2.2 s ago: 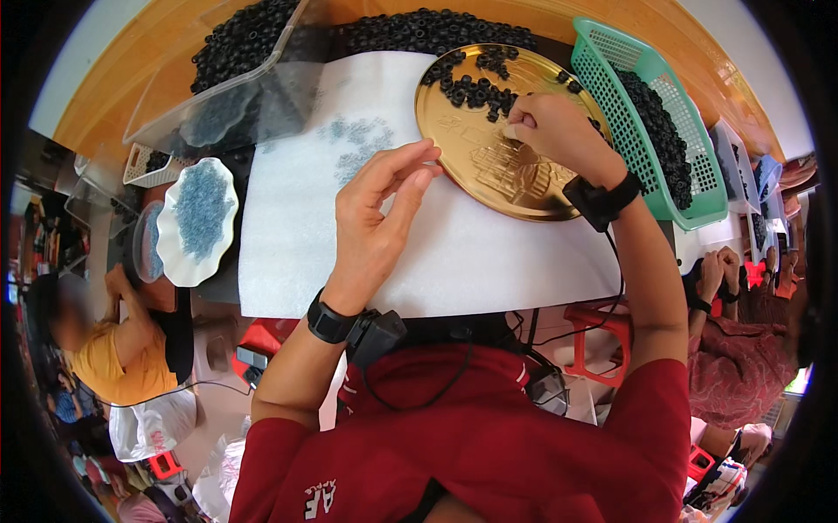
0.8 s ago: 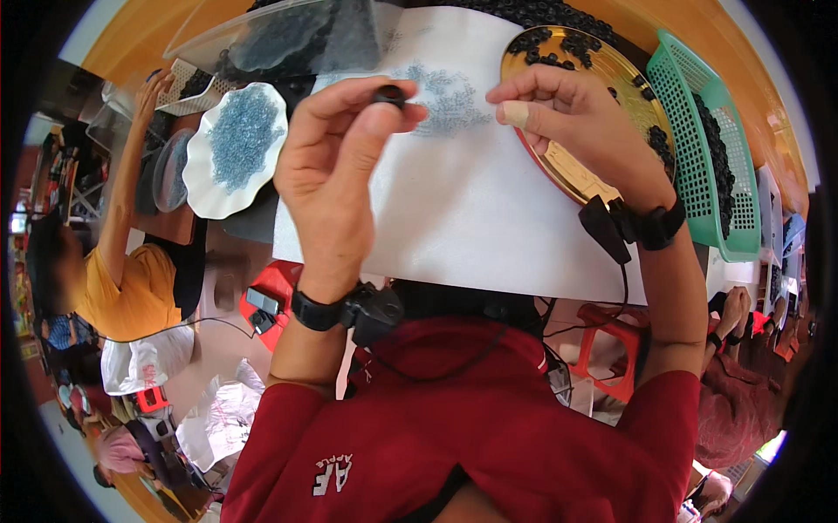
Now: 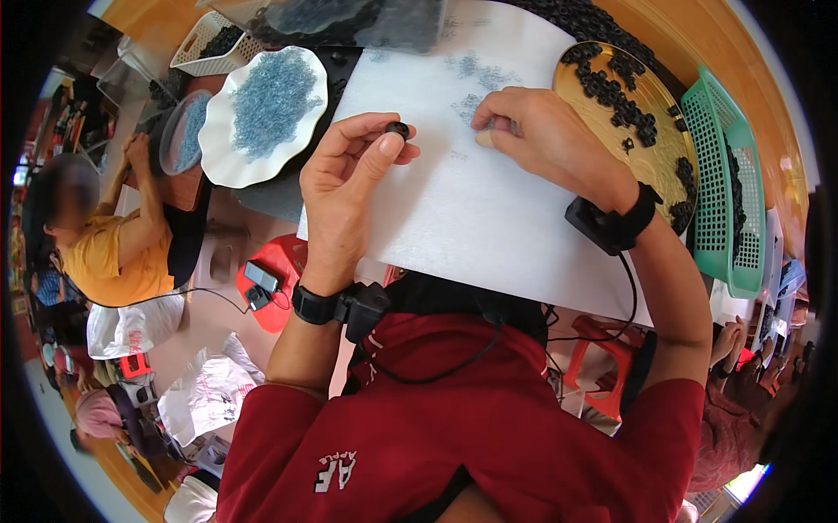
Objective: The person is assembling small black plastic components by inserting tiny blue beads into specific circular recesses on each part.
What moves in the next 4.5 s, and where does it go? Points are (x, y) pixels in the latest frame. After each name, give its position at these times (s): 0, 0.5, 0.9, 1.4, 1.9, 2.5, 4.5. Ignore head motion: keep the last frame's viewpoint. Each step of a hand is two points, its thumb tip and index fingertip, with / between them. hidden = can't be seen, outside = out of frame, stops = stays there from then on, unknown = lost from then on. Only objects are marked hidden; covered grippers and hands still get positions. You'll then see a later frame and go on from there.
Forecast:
round black plastic cap: (397, 131) (397, 129) (436, 138) (530, 147) (560, 144) (563, 151) (564, 144)
tiny translucent blue bead: hidden hidden (473, 154) (544, 145) hidden hidden hidden
left hand: (394, 142)/(394, 119) (393, 139)/(393, 117) (428, 150)/(432, 124) (526, 161)/(534, 130) (558, 152)/(562, 138) (559, 158)/(564, 141) (562, 161)/(568, 126)
right hand: (493, 134)/(488, 127) (463, 195)/(456, 182) (491, 171)/(482, 155) (560, 159)/(549, 139) (627, 154)/(615, 130) (623, 139)/(619, 131) (593, 149)/(578, 134)

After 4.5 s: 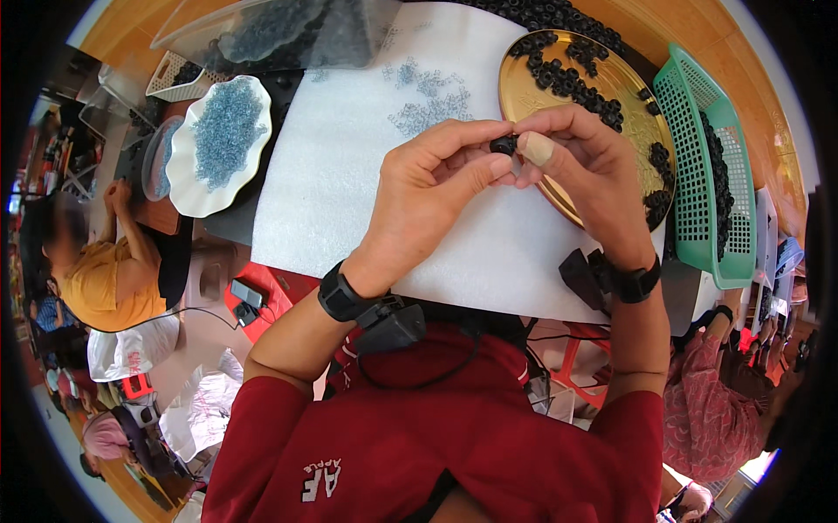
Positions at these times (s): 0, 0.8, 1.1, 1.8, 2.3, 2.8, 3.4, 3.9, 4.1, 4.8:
round black plastic cap: (501, 145) (509, 152) (515, 163) (519, 165) (527, 180) (523, 171) (511, 162) (513, 162) (519, 174) (515, 170)
small black plastic insert: (515, 141) (521, 155) (526, 164) (534, 168) (541, 181) (536, 173) (524, 161) (527, 162) (535, 175) hidden
left hand: (500, 163)/(506, 125) (509, 173)/(511, 141) (507, 182)/(522, 152) (507, 185)/(527, 150) (517, 193)/(543, 162) (515, 190)/(537, 149) (505, 178)/(524, 141) (509, 178)/(521, 142) (514, 186)/(534, 152) (508, 179)/(528, 146)
right hand: (533, 146)/(518, 132) (540, 161)/(527, 145) (541, 168)/(530, 155) (550, 163)/(526, 160) (549, 173)/(512, 181) (548, 163)/(503, 173) (537, 163)/(524, 161) (544, 162)/(528, 161) (542, 166)/(503, 167) (543, 159)/(496, 170)

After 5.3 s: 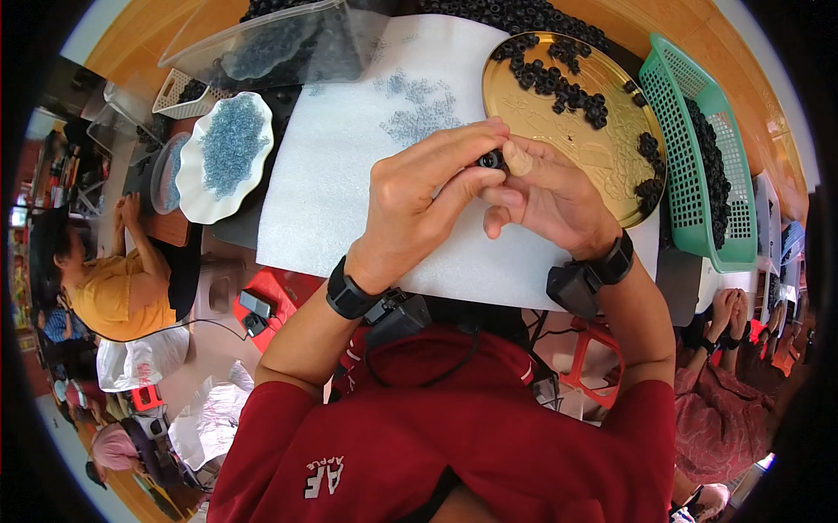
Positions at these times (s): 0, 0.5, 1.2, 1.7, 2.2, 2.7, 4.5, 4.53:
left hand: (486, 171)/(498, 139) (485, 169)/(499, 137) (485, 164)/(500, 137) (497, 179)/(507, 121) (485, 171)/(507, 137) (490, 180)/(511, 143) (538, 211)/(529, 125) (536, 211)/(529, 126)
right hand: (516, 142)/(480, 156) (518, 135)/(482, 152) (519, 140)/(485, 167) (536, 152)/(477, 163) (528, 156)/(480, 160) (538, 154)/(478, 158) (495, 189)/(501, 164) (494, 190)/(499, 163)

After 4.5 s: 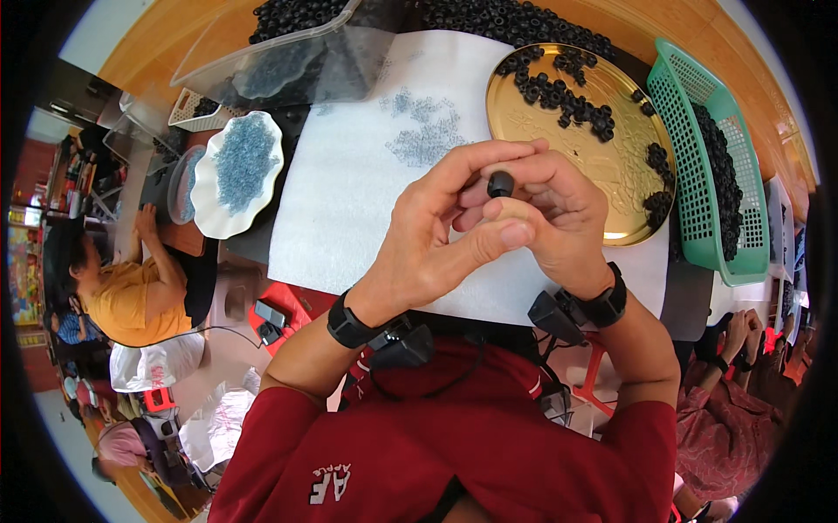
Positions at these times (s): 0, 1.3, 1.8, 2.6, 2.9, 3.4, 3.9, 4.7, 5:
round black plastic cap: hidden hidden (606, 127) (481, 171) (428, 185) (319, 178) (330, 179) (341, 178) (348, 179)
left hand: (531, 233)/(525, 146) (502, 182)/(498, 124) (486, 169)/(490, 130) (478, 190)/(483, 156) (430, 205)/(426, 173) (311, 191)/(318, 164) (321, 190)/(330, 163) (334, 190)/(338, 162) (345, 190)/(348, 165)
right hand: (493, 211)/(497, 183) (714, 108)/(702, 89) (607, 139)/(613, 131) (492, 170)/(470, 127) (459, 154)/(452, 142) (437, 168)/(435, 161) (427, 163)/(426, 159) stops

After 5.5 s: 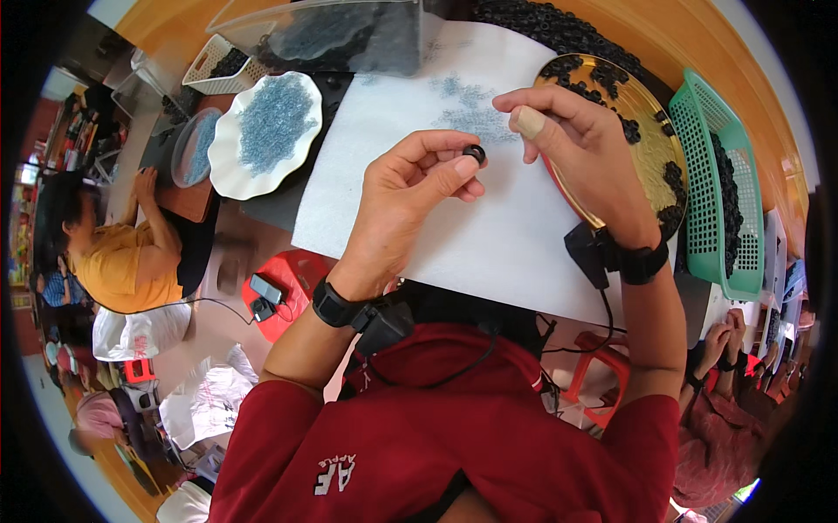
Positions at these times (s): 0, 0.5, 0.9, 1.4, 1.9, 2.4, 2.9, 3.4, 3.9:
round black plastic cap: (473, 154) (545, 155) (567, 150) (576, 109) (569, 142) (570, 163) (571, 157) (560, 117) (563, 125)
tiny translucent blue bead: (504, 144) (548, 138) hidden hidden hidden hidden hidden hidden hidden
small black plastic insert: hidden hidden hidden hidden hidden hidden (596, 122) (582, 110) (577, 126)
left hand: (469, 164)/(474, 142) (540, 162)/(542, 143) (563, 153)/(565, 138) (567, 109)/(573, 101) (561, 140)/(571, 133) (564, 163)/(571, 154) (564, 158)/(572, 148) (552, 118)/(563, 106) (554, 126)/(564, 115)
right hand: (517, 126)/(501, 108) (563, 147)/(551, 130) (585, 142)/(575, 124) (601, 135)/(599, 91) (655, 98)/(648, 90) (605, 140)/(600, 135) (604, 131)/(598, 126) (603, 114)/(583, 100) (594, 124)/(576, 115)

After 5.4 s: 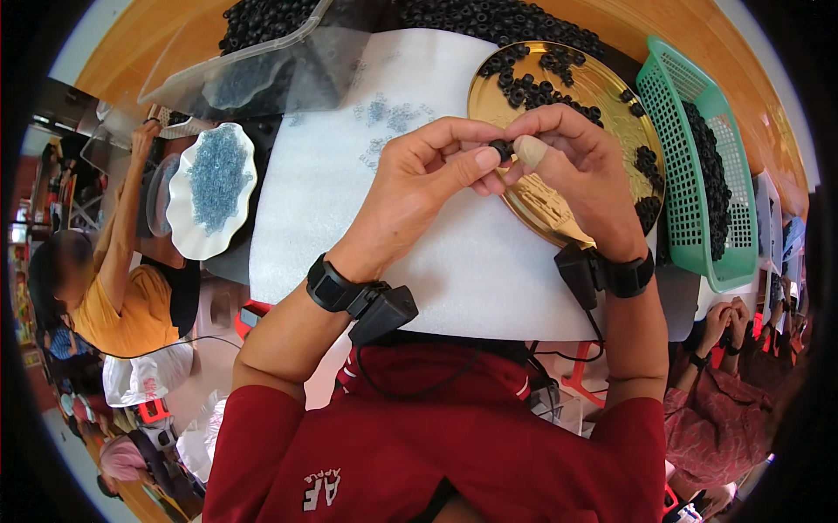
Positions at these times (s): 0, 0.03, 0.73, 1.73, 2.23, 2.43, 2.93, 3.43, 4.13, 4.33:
round black plastic cap: (499, 150) (498, 150) (494, 146) (511, 169) (505, 181) (500, 172) (500, 157) (494, 152) (510, 122) hidden
small black plastic insert: (511, 148) (510, 148) (508, 145) (530, 171) (518, 182) (511, 173) hidden hidden hidden hidden
left hand: (488, 156)/(504, 136) (488, 156)/(505, 137) (493, 161)/(499, 130) (506, 189)/(522, 156) (492, 191)/(515, 163) (491, 184)/(514, 157) (495, 182)/(507, 131) (521, 192)/(509, 118) (504, 182)/(477, 91) (502, 174)/(480, 89)
right hand: (527, 153)/(512, 132) (525, 152)/(511, 132) (523, 146)/(508, 132) (545, 162)/(505, 154) (521, 186)/(484, 174) (525, 166)/(476, 159) (521, 157)/(473, 172) (499, 172)/(477, 152) (507, 145)/(490, 122) (719, 99)/(697, 70)

